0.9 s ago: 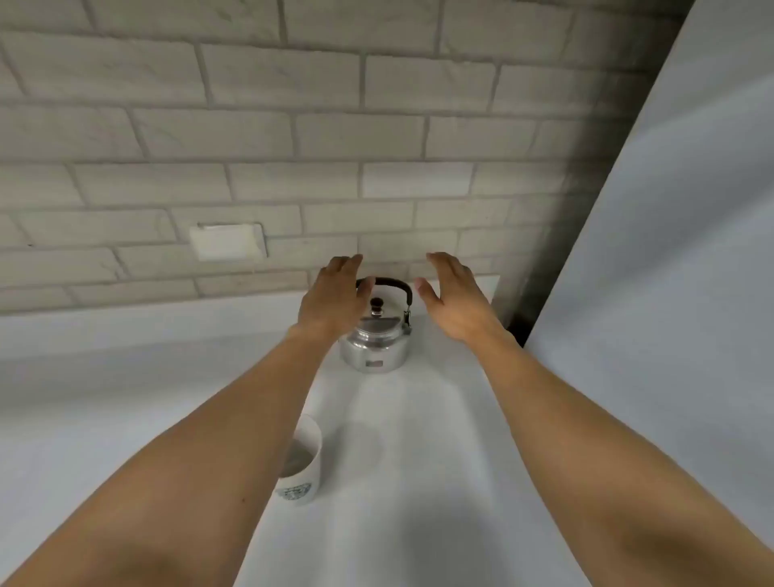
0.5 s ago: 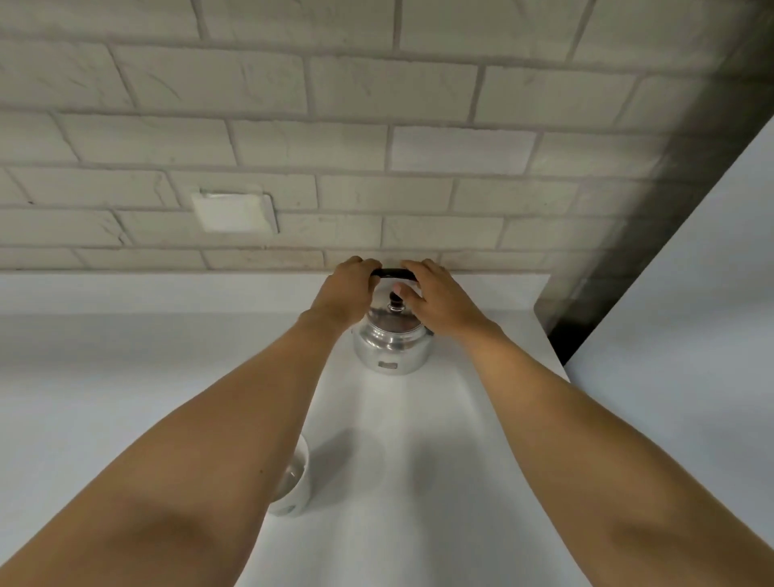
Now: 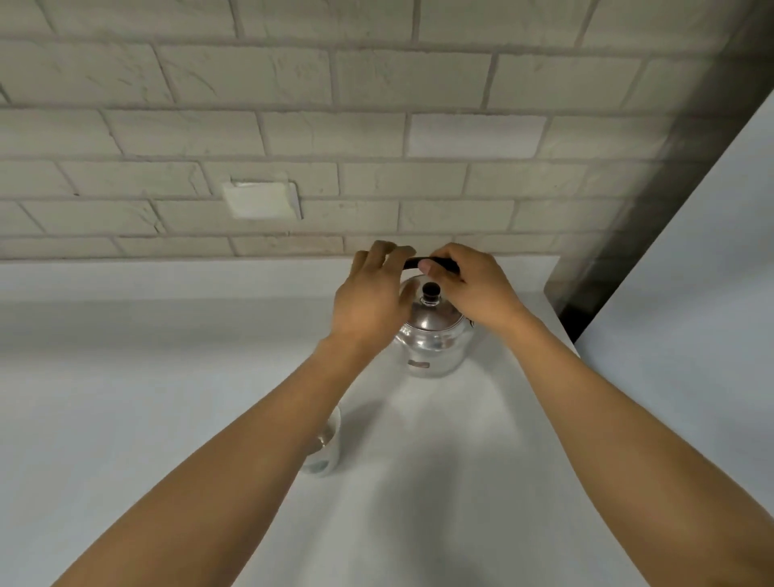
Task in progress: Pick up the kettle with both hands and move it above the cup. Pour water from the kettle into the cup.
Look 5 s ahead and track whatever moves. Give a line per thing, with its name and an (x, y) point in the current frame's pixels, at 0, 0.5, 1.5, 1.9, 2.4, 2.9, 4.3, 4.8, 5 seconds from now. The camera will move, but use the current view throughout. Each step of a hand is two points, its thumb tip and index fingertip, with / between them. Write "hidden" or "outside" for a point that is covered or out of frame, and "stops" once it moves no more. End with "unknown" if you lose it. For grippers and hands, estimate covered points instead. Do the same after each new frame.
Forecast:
silver kettle with black handle: (432, 324) (445, 402) (420, 437) (422, 430) (426, 427) (429, 420) (424, 415) stops
left hand: (414, 282)/(412, 257) (457, 416)/(424, 350) (430, 441)/(389, 375) (419, 436)/(379, 373) (415, 427)/(380, 365) (415, 420)/(380, 357) (404, 416)/(377, 357) stops
right hand: (424, 262)/(427, 267) (435, 330)/(438, 329) (329, 371)/(338, 349) (294, 386)/(312, 359) (287, 384)/(304, 357) (287, 374)/(299, 349) (265, 379)/(286, 353) (261, 374)/(282, 350) (268, 373)/(289, 350)

